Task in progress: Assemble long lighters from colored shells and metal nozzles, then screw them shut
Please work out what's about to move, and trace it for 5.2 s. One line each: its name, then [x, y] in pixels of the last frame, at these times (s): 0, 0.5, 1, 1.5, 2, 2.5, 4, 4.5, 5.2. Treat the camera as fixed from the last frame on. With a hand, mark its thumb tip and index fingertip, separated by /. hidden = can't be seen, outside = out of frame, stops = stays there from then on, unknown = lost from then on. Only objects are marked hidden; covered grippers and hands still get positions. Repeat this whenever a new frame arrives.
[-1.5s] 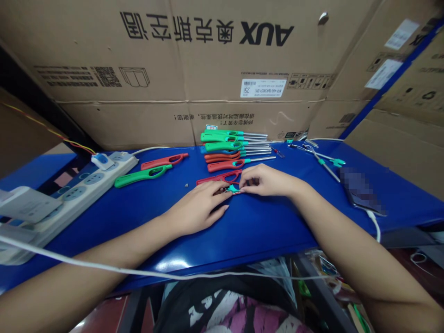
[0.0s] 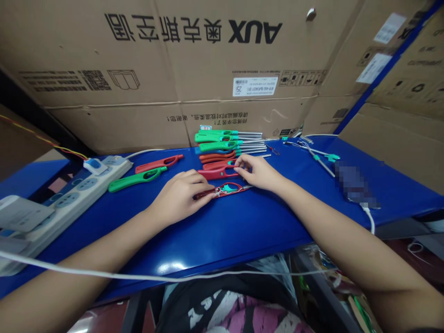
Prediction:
red lighter body with metal nozzle: [223, 191] [224, 192] [223, 192] [222, 192] [221, 193] [222, 193] [224, 188] [224, 173] [223, 178]
red lighter shell cover: [217, 173] [217, 175] [216, 168] [216, 182] [216, 190] [217, 191] [223, 186] [222, 171] [221, 176]
left hand: [216, 195]/[216, 191] [216, 195]/[215, 198] [213, 186]/[212, 176] [212, 190]/[214, 179] [213, 200]/[214, 188] [212, 200]/[213, 190] [214, 193]/[211, 190] [206, 181]/[202, 176] [210, 185]/[207, 181]
right hand: [235, 170]/[236, 170] [234, 172]/[234, 171] [232, 165]/[236, 165] [230, 184]/[226, 174] [231, 193]/[226, 183] [232, 194]/[229, 185] [231, 193]/[234, 191] [237, 177]/[238, 173] [235, 180]/[237, 177]

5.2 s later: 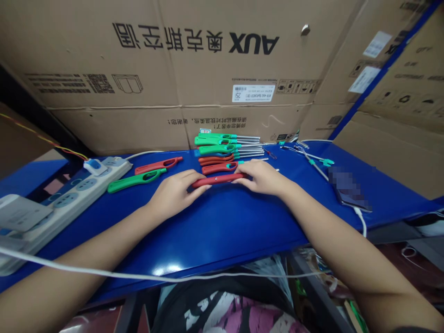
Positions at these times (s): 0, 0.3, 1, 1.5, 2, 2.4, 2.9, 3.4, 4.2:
red lighter body with metal nozzle: [221, 180] [219, 183] [216, 183] [218, 183] [217, 192] [217, 192] [208, 182] [216, 193] [217, 183]
red lighter shell cover: [219, 179] [216, 181] [212, 183] [215, 182] [216, 191] [216, 191] [206, 182] [214, 192] [215, 183]
left hand: [209, 187]/[206, 184] [214, 189]/[206, 194] [209, 178]/[210, 195] [209, 190]/[206, 189] [213, 198]/[209, 198] [213, 198]/[209, 198] [203, 188]/[199, 189] [209, 198]/[207, 197] [206, 191]/[204, 188]
right hand: [234, 183]/[236, 180] [227, 188]/[225, 179] [227, 184]/[224, 184] [227, 185]/[224, 179] [225, 190]/[223, 189] [223, 193]/[222, 190] [240, 173]/[236, 167] [225, 191]/[223, 189] [234, 182]/[235, 180]

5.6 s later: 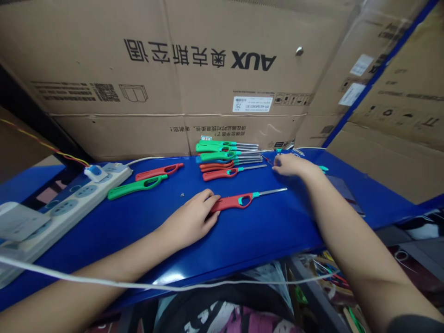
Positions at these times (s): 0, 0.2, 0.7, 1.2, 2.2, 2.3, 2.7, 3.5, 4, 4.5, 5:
small red-handled screwdriver: [267, 161] [271, 161] [284, 155] [272, 147] [207, 188] [207, 186] [233, 168] [234, 170] [233, 173] stops
left hand: [218, 211]/[222, 200] [220, 213]/[225, 202] [221, 207]/[222, 198] [221, 210]/[227, 198] [222, 215]/[234, 207] [221, 216]/[233, 207] [220, 211]/[230, 201] [216, 191]/[212, 190] [216, 192]/[213, 192] [217, 192]/[213, 193] [221, 201]/[218, 203]
right hand: [274, 170]/[273, 168] [271, 163]/[273, 157] [282, 155]/[282, 155] [273, 131]/[272, 136] [208, 183]/[214, 183] [210, 181]/[216, 181] [232, 156]/[235, 162] [235, 153]/[236, 163] [234, 153]/[234, 164] [233, 153]/[234, 165] [227, 168]/[222, 160]

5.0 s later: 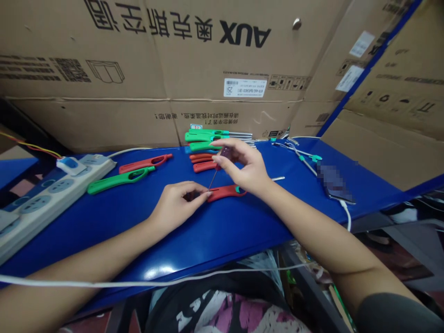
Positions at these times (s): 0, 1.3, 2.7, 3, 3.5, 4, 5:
red lighter body with metal nozzle: [228, 191] [220, 192] stops
red lighter shell cover: [224, 191] [218, 192] stops
small red-handled screwdriver: [220, 163] [216, 167] [202, 169] [208, 168] [210, 174] stops
left hand: [211, 193]/[209, 195] [213, 202]/[215, 187] [212, 202]/[211, 196] stops
right hand: [215, 157]/[210, 148] [214, 170]/[204, 145] [203, 171]/[188, 158] [200, 170]/[193, 158] [207, 167]/[193, 160] [209, 169]/[189, 160] [206, 165]/[190, 156]

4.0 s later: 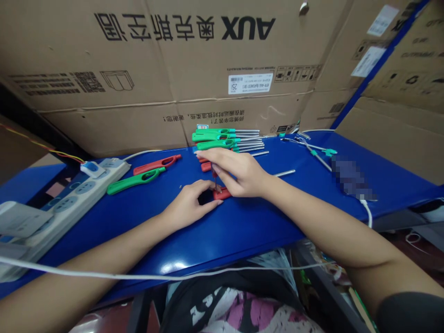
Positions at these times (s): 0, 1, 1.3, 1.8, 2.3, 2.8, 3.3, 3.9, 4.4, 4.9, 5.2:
red lighter body with metal nozzle: [225, 194] [227, 193] [227, 193] [225, 194] [227, 193] [228, 192] [231, 192] [232, 191] [234, 188] [222, 193] [223, 193]
red lighter shell cover: [223, 194] [225, 193] [226, 193] [224, 194] [225, 193] [226, 192] [229, 192] [230, 191] [232, 188] [221, 193] [222, 193]
right hand: [216, 168]/[196, 160] [212, 163]/[196, 156] [212, 169]/[202, 161] [213, 172]/[199, 165] [214, 167]/[197, 162] [214, 166]/[199, 162] [209, 173]/[207, 169] [208, 173]/[202, 164] [211, 167]/[214, 167] [205, 176]/[197, 178] [205, 178]/[197, 171]

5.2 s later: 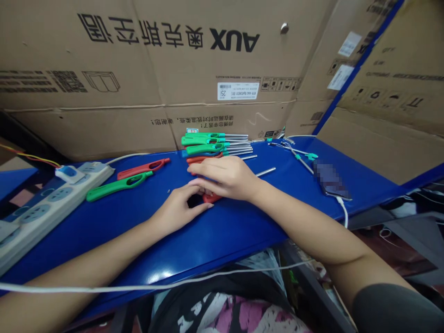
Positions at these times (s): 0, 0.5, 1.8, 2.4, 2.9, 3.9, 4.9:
red lighter body with metal nozzle: [212, 197] [222, 192] [222, 192] [222, 191] [216, 195] [221, 191] [224, 190]
red lighter shell cover: [211, 197] [220, 192] [220, 192] [220, 191] [215, 195] [219, 191] [220, 190]
small red-handled screwdriver: [205, 185] [208, 178] [206, 180] [206, 175] [204, 177] [206, 179] [272, 133]
left hand: [212, 205]/[210, 196] [213, 204]/[211, 197] [214, 203]/[212, 198] [215, 204]/[213, 197] [214, 203]/[212, 198] [216, 203]/[212, 198] [210, 201]/[211, 187]
right hand: [194, 182]/[186, 175] [197, 176]/[201, 174] [203, 176]/[196, 177] [206, 167]/[199, 172] [200, 172]/[196, 171] [208, 173]/[199, 176] [270, 133]/[269, 133]

